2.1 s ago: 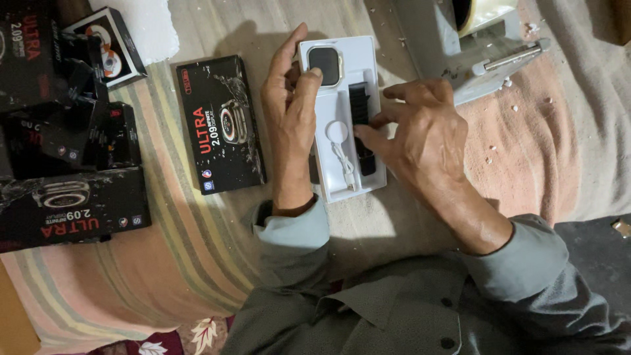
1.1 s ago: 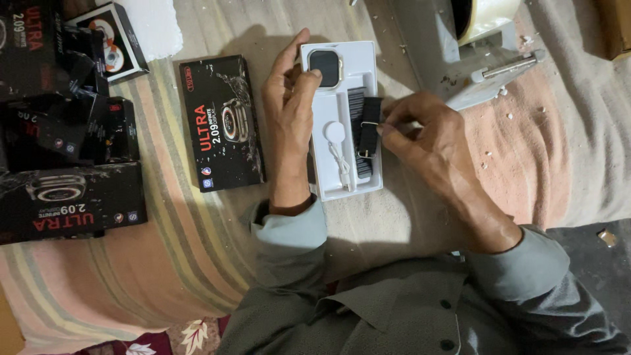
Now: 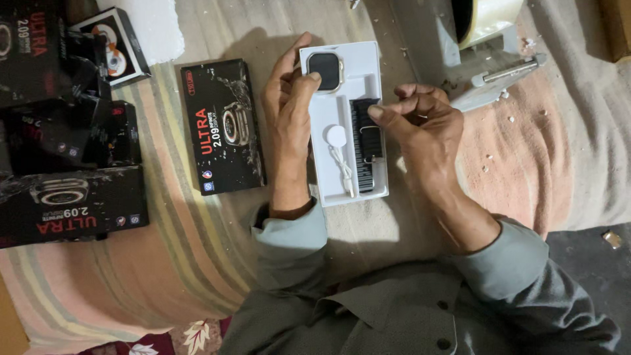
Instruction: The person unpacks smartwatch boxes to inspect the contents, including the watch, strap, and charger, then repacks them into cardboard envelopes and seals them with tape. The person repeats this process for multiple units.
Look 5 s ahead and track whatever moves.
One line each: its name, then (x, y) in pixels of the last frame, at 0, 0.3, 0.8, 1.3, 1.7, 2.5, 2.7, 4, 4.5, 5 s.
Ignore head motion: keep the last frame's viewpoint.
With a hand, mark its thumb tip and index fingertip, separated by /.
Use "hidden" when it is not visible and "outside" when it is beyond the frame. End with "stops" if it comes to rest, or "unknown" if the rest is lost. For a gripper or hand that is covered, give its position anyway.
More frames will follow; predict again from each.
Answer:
white box tray with smartwatch and charger: (344, 123) (344, 118) (339, 108) (340, 103) (364, 120) (379, 111) (384, 110) (370, 111) (416, 135) (532, 158)
black watch strap with buckle: (369, 130) (368, 124) (359, 103) (357, 89) (379, 109) (396, 105) (396, 104) (400, 100) (458, 123) (567, 171)
black ULTRA smartwatch box lid: (223, 126) (223, 126) (223, 126) (223, 126) (223, 126) (223, 126) (223, 126) (223, 126) (220, 127) (526, 142)
white paper leaflet: hidden hidden hidden hidden (318, 138) (291, 124) (302, 123) (375, 115) (408, 148) (523, 177)
left hand: (312, 78)/(307, 38) (305, 74)/(298, 35) (294, 73)/(289, 39) (295, 72)/(285, 38) (318, 63)/(307, 39) (282, 81)/(250, 40) (379, 70)/(330, 3) (265, 122)/(200, 86) (250, 141)/(175, 96) (464, 160)/(439, 72)
right hand: (377, 113)/(386, 114) (387, 128)/(390, 112) (372, 141)/(377, 132) (375, 137)/(381, 132) (393, 115)/(382, 119) (407, 106)/(399, 108) (406, 108)/(396, 107) (390, 121)/(389, 112) (431, 160)/(431, 143) (518, 187)/(516, 160)

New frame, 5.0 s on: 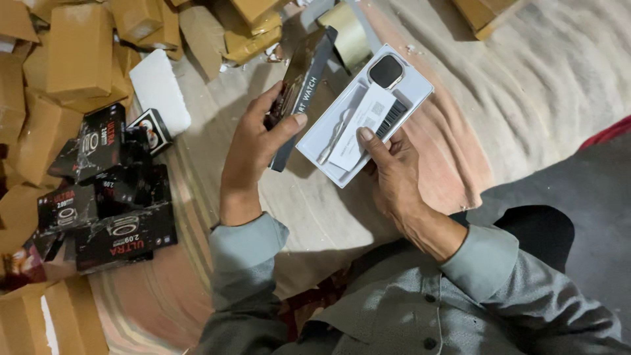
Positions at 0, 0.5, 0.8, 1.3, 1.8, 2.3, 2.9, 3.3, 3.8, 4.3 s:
white box tray with smartwatch and charger: (365, 114) (371, 117) (365, 132) (365, 126) hidden hidden hidden hidden hidden hidden
black ULTRA smartwatch box lid: (302, 97) (329, 105) (336, 115) (351, 109) (335, 122) (281, 153) (285, 126) stops
left hand: (297, 120)/(285, 87) (323, 127)/(328, 91) (331, 131)/(335, 93) (352, 171)/(319, 97) (311, 182)/(320, 110) (252, 154)/(227, 135) (268, 139)/(250, 122) (277, 137)/(265, 115) (278, 136)/(260, 112) (266, 130)/(253, 118)
right hand: (363, 134)/(363, 120) (361, 135)/(363, 124) (352, 139)/(357, 132) (369, 126)/(352, 115) (365, 119)/(357, 110) (324, 147)/(321, 148) (316, 133)/(327, 110) (283, 140)/(276, 113) (281, 139)/(279, 109) (287, 161)/(293, 120)

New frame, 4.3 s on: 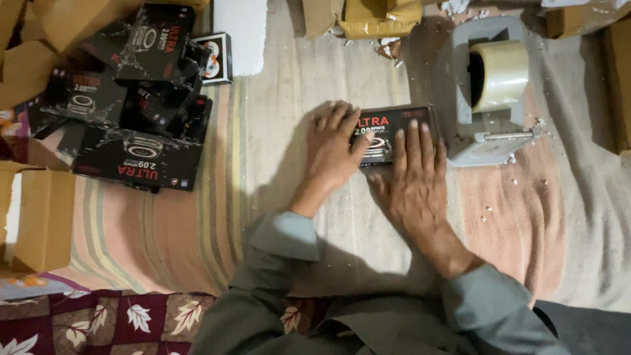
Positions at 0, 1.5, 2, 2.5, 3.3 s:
black ULTRA smartwatch box lid: (386, 135) (382, 159) (382, 159) (382, 159) (387, 124)
brown cardboard mailer box: hidden (367, 120) (372, 129) (371, 148) (345, 155)
left hand: (359, 127)/(348, 105) (339, 156)/(302, 107) (430, 92)/(414, 82) (400, 96)/(388, 106) (335, 118)/(318, 134)
right hand: (374, 175)/(403, 135) (423, 164)/(439, 141) (422, 179)/(443, 149) (423, 191)/(434, 168) (392, 152)/(453, 121)

